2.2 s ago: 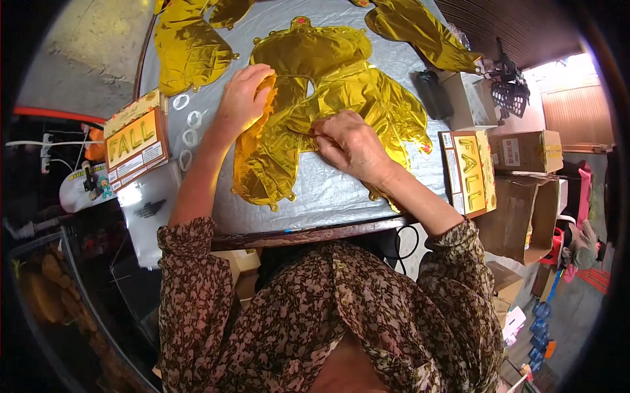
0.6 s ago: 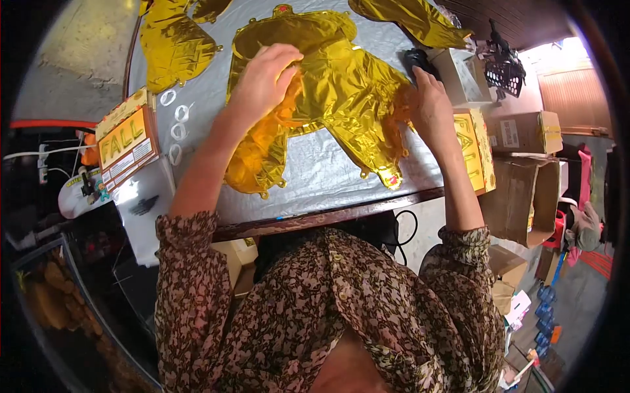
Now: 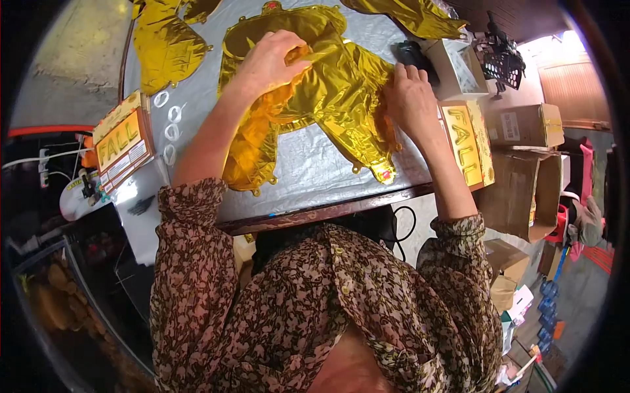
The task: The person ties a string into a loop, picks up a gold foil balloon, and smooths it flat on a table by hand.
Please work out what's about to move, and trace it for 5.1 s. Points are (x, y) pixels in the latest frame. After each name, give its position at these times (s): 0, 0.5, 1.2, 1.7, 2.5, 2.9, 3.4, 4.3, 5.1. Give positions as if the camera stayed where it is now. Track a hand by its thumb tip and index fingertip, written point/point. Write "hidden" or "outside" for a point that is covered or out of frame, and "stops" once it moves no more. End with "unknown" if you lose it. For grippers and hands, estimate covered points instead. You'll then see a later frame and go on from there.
gold foil letter balloon: (307, 88) (301, 90) (302, 89) (302, 87) (301, 86) (306, 87) (307, 90) (305, 90) (291, 98)
left hand: (305, 60)/(301, 43) (305, 63)/(302, 42) (305, 64)/(304, 42) (308, 63)/(305, 42) (311, 52)/(309, 33) (311, 56)/(311, 34) (313, 62)/(317, 38) (315, 62)/(318, 32) (307, 57)/(308, 34)
right hand: (391, 85)/(398, 73) (391, 81)/(401, 76) (387, 76)/(391, 60) (345, 94)/(339, 70) (346, 96)/(351, 66) (370, 83)/(391, 55) (370, 80)/(396, 69) (370, 95)/(367, 85) (337, 72)/(337, 50)

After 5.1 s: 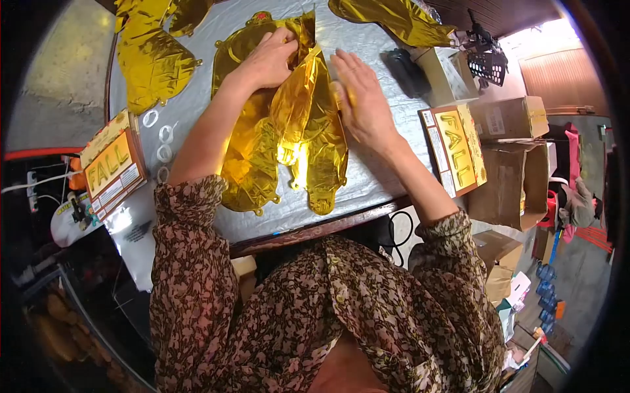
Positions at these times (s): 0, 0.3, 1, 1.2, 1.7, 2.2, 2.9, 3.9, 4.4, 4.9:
left hand: (298, 69)/(298, 45) (293, 63)/(297, 47) (307, 23)/(294, 19) (306, 26)/(294, 13) (298, 22)/(301, 6) (315, 48)/(308, 31) (311, 51)/(308, 31) (313, 48)/(306, 31) (317, 74)/(309, 34) (317, 75)/(309, 35)
right hand: (333, 88)/(332, 64) (308, 104)/(313, 71) unknown

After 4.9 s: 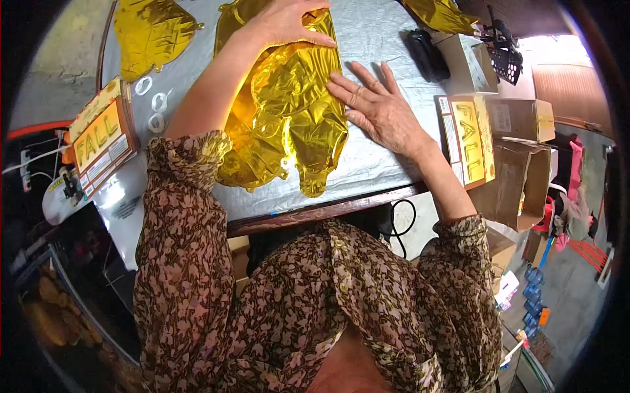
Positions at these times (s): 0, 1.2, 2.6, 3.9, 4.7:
gold foil letter balloon: (285, 88) (276, 81) (276, 78) (277, 82) (276, 84)
left hand: (332, 45)/(326, 3) (321, 77)/(322, 54) (294, 46)/(282, 11) (300, 41)/(285, 10) (320, 40)/(323, 16)
right hand: (347, 114)/(332, 86) (340, 59)/(331, 40) (324, 12)/outside (327, 3)/outside (330, 8)/outside

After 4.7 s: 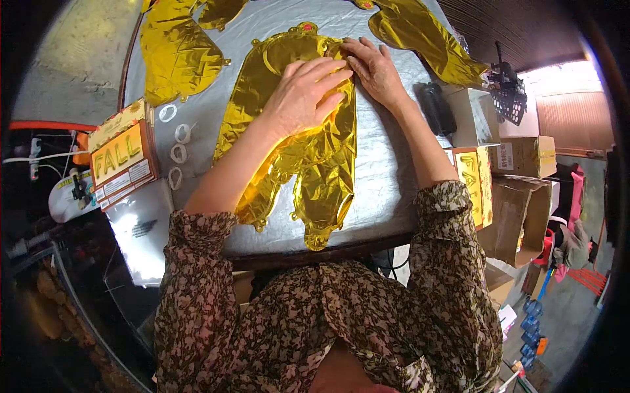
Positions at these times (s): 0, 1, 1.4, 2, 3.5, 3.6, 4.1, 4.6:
gold foil letter balloon: (295, 131) (314, 127) (318, 128) stops
left hand: (339, 94)/(344, 70) (353, 97)/(356, 75) (358, 97)/(357, 72) (357, 100)/(352, 70) (358, 126)/(362, 93) (358, 125)/(363, 93) (363, 123)/(365, 96) (318, 37)/(322, 25)
right hand: (350, 58)/(344, 45) (363, 87)/(375, 92) (373, 88)/(368, 62) (366, 91)/(359, 70) (366, 45)/(358, 32) (368, 42)/(360, 29) (381, 80)/(375, 59) (370, 112)/(367, 88)

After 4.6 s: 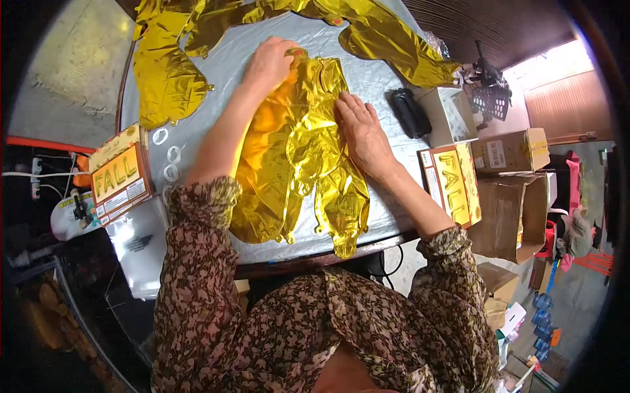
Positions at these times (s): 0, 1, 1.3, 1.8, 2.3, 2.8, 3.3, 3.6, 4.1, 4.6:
left hand: (293, 58)/(296, 46) (269, 60)/(258, 61) (271, 62)/(259, 62) (267, 57)/(257, 60) (270, 55)/(262, 58) (273, 54)/(264, 52) (316, 67)/(322, 59) (315, 69)/(325, 59) (308, 64)/(325, 52) (322, 72)/(323, 58)
right hand: (346, 124)/(341, 101) (349, 122)/(342, 96) (349, 123)/(341, 96) (344, 120)/(337, 98) (344, 120)/(336, 98) (339, 123)/(334, 101) (330, 129)/(326, 105) (324, 136)/(321, 108) (323, 134)/(326, 102) (318, 141)/(323, 104)

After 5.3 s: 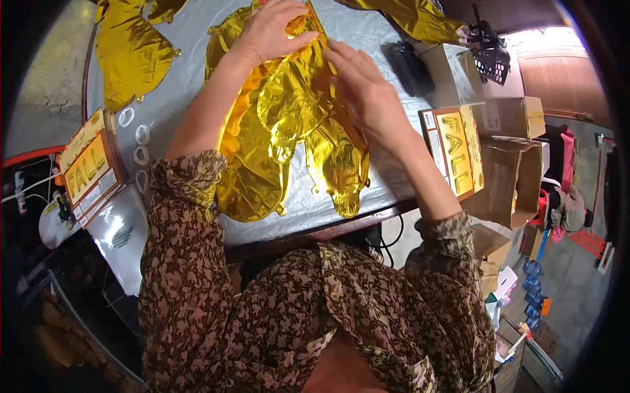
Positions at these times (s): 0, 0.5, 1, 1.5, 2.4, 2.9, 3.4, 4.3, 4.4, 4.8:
left hand: (314, 33)/(309, 10) (304, 31)/(305, 10) (309, 69)/(309, 47) (309, 77)/(314, 53) (303, 68)/(309, 50) (318, 74)/(315, 48) (317, 82)/(313, 51) (316, 82)/(312, 51) (316, 82)/(312, 49) (314, 80)/(309, 36)
right hand: (338, 85)/(328, 58) (319, 83)/(319, 55) (332, 42)/(322, 20) (389, 165)/(382, 136) (334, 38)/(322, 16) (327, 40)/(317, 21) (317, 18)/(318, 1) (326, 43)/(335, 14) (322, 35)/(333, 7) (319, 39)/(331, 13)

